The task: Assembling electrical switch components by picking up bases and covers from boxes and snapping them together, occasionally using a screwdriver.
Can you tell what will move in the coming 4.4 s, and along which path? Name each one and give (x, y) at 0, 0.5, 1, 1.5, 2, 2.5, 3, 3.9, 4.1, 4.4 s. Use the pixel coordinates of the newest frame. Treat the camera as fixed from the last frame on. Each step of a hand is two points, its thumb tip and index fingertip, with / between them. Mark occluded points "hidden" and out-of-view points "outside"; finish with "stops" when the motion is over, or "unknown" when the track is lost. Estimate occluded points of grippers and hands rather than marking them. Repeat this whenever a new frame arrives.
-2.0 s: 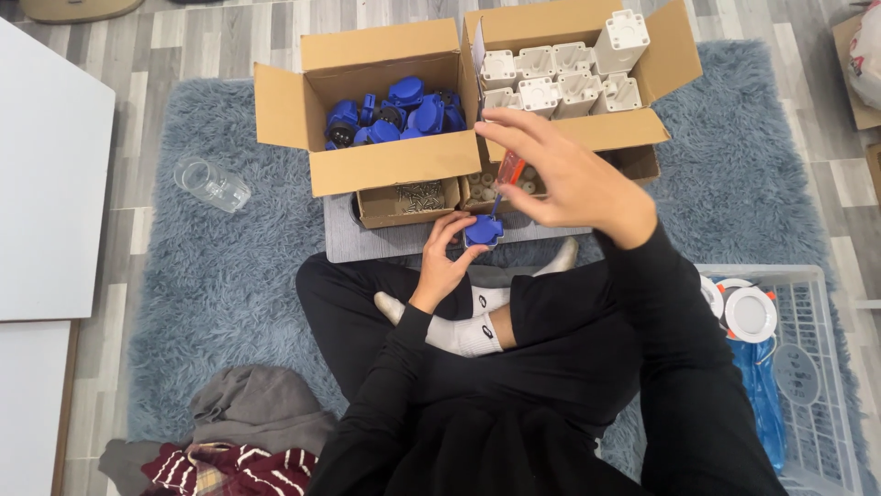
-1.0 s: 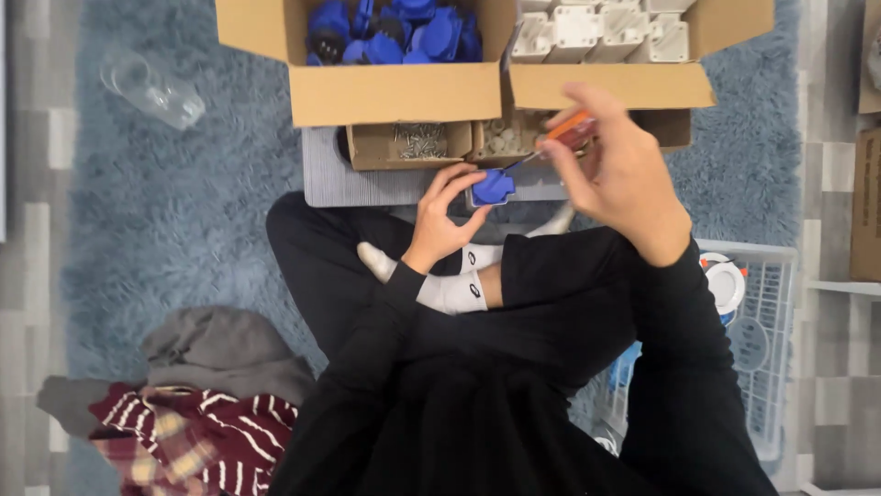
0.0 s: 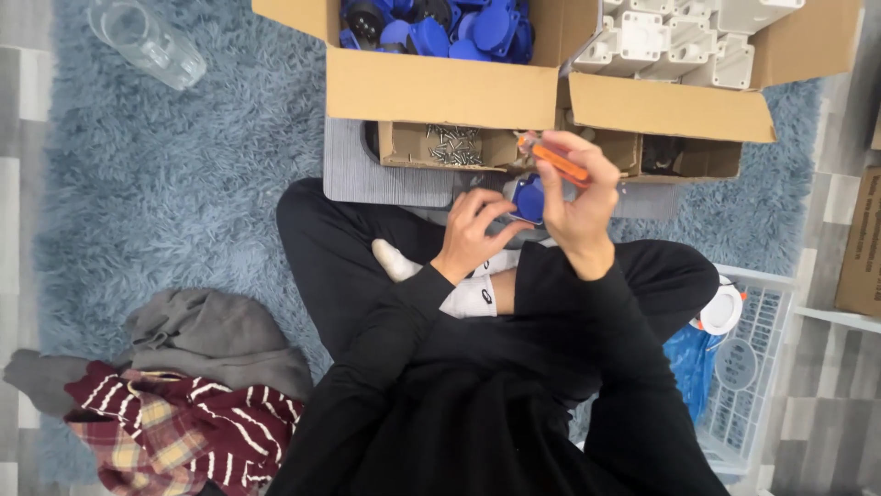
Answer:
orange-handled screwdriver: (548, 154) (565, 162) (572, 179) (595, 206) (576, 236) (573, 241) (573, 243) (687, 223) (718, 183) (686, 151)
small metal screw: hidden hidden (470, 124) (488, 153) (461, 210) (459, 219) (459, 218) (555, 205) (589, 200) hidden
left hand: (528, 221)/(516, 206) (516, 415)/(557, 419) (547, 439)/(549, 434) (550, 315)/(553, 304) (463, 226)/(470, 199) (451, 217)/(461, 206) (451, 214)/(457, 206) (510, 214)/(504, 180) (528, 223)/(519, 178) (534, 214)/(523, 177)
right hand: (539, 157)/(573, 152) (563, 174)/(602, 170) (589, 197)/(623, 195) (644, 227)/(661, 224) (628, 251)/(646, 244) (629, 254)/(643, 247) (627, 256)/(642, 248) (721, 225)/(815, 189) (732, 177)/(838, 148) (689, 151)/(773, 110)

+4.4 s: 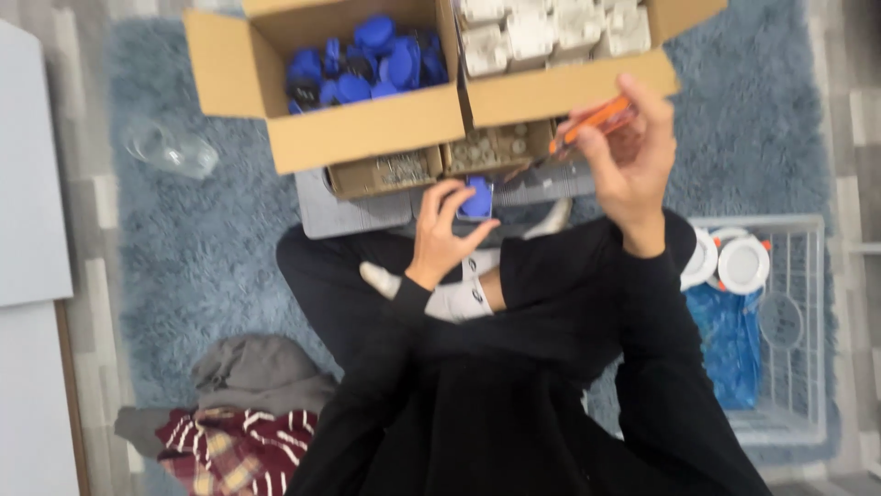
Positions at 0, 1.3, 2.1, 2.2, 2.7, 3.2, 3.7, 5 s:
orange-handled screwdriver: (571, 134) (519, 170) (521, 171) (519, 176) (518, 168) (510, 168) (509, 183) (506, 171)
right hand: (578, 132)/(622, 81) (528, 173)/(509, 114) (537, 174)/(504, 117) (541, 180)/(504, 125) (490, 163)/(502, 121) (501, 177)/(488, 136) (518, 198)/(483, 140) (492, 165)/(486, 127)

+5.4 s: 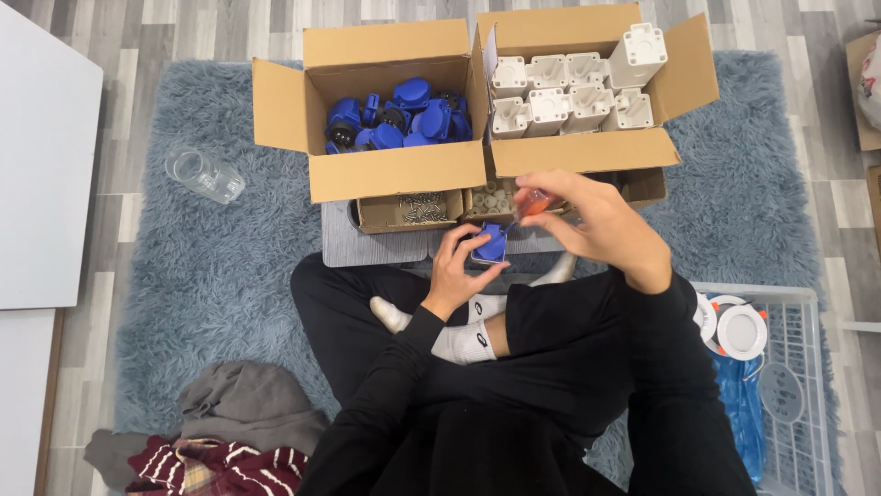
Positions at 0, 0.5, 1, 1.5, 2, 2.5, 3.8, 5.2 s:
orange-handled screwdriver: (529, 208) (535, 212) (540, 204) (498, 204) (485, 207) (496, 211) (533, 253) (535, 256)
small metal screw: hidden hidden hidden hidden hidden hidden (423, 248) (432, 266)
left hand: (505, 260)/(489, 236) (505, 260)/(490, 236) (506, 260)/(491, 234) (505, 259)/(495, 231) (523, 328)/(517, 320) outside (430, 251)/(432, 234) (438, 268)/(437, 259)
right hand: (522, 220)/(516, 181) (533, 221)/(517, 190) (526, 205)/(541, 165) (488, 212)/(514, 198) (475, 211)/(498, 199) (493, 219)/(522, 205) (576, 251)/(594, 243) (576, 250)/(601, 234)

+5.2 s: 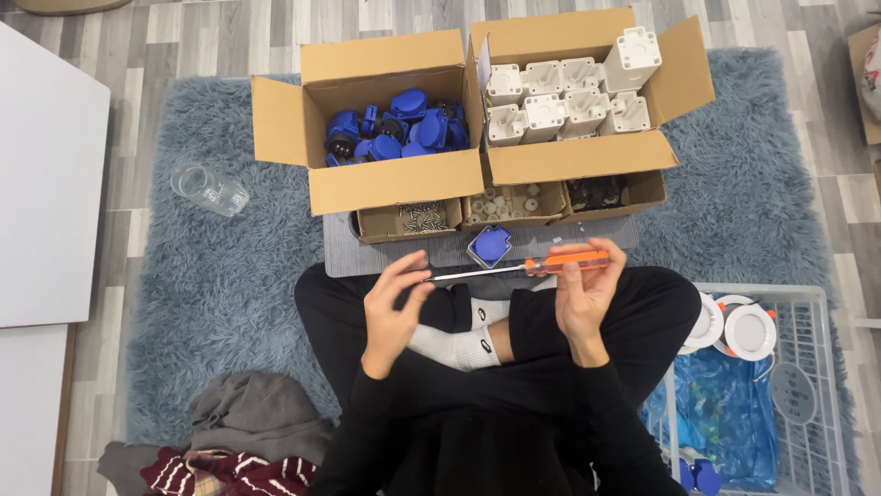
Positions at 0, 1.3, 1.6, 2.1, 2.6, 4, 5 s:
orange-handled screwdriver: (530, 266) (427, 281) (406, 275) (395, 246) (407, 230) (476, 238) (473, 239)
small metal screw: (427, 280) (451, 299) (457, 289) (461, 258) (463, 247) hidden hidden
left hand: (432, 281)/(431, 272) (438, 293)/(414, 260) (423, 287)/(384, 255) (413, 254)/(361, 222) (423, 236)/(362, 203) (478, 232)/(493, 207) (496, 243)/(490, 210)
right hand: (571, 259)/(595, 242) outside/(568, 483) (598, 493)/(597, 484) (570, 446)/(565, 451) (477, 271)/(493, 250) (474, 263)/(489, 248) (473, 265)/(488, 250)

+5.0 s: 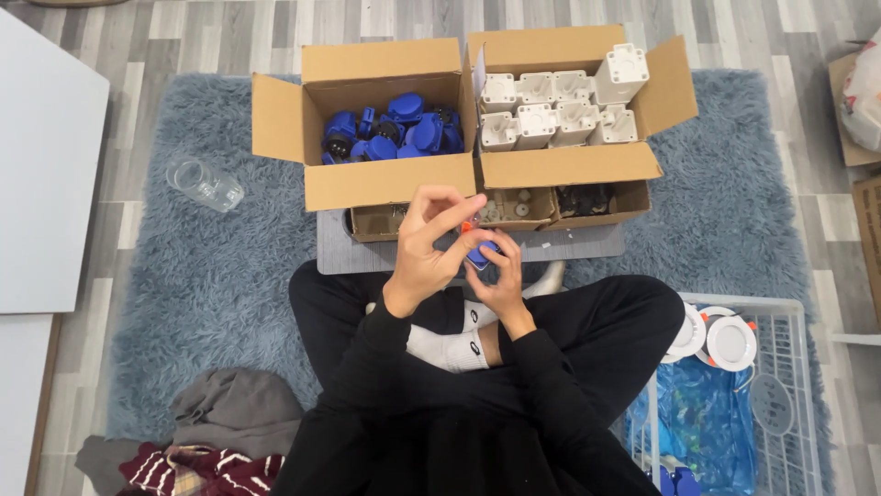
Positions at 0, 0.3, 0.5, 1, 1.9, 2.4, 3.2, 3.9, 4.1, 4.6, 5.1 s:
left hand: (488, 231)/(484, 198) (471, 226)/(488, 199) (490, 238)/(481, 199) (492, 242)/(491, 205) (475, 231)/(490, 205) (477, 232)/(496, 207) (490, 241)/(494, 208) (481, 232)/(500, 207) (496, 242)/(495, 207) (492, 243)/(497, 211) (478, 237)/(484, 209)

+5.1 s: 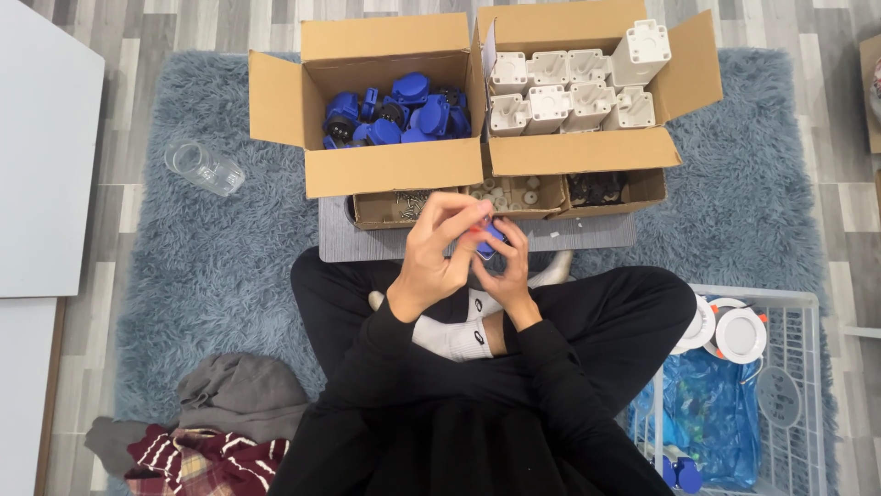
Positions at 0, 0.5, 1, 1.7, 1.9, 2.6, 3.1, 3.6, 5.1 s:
orange-handled screwdriver: (478, 227) (484, 230) (344, 213) (365, 204) (363, 207) (386, 251) (386, 253) (388, 251) (419, 234)
left hand: (486, 232)/(494, 202) (490, 234)/(503, 203) (368, 211)/(292, 198) (378, 201)/(336, 194) (375, 202)/(330, 198) (375, 247)/(287, 227) (379, 251)/(296, 227) (384, 252)/(299, 222) (436, 244)/(381, 202)
right hand: (471, 251)/(487, 236) (469, 249)/(487, 236) (470, 251)/(486, 237) (466, 255)/(483, 241) (467, 255)/(484, 240) (509, 256)/(492, 237) (497, 265)/(497, 256) (486, 269)/(484, 257) (479, 255)/(481, 237)

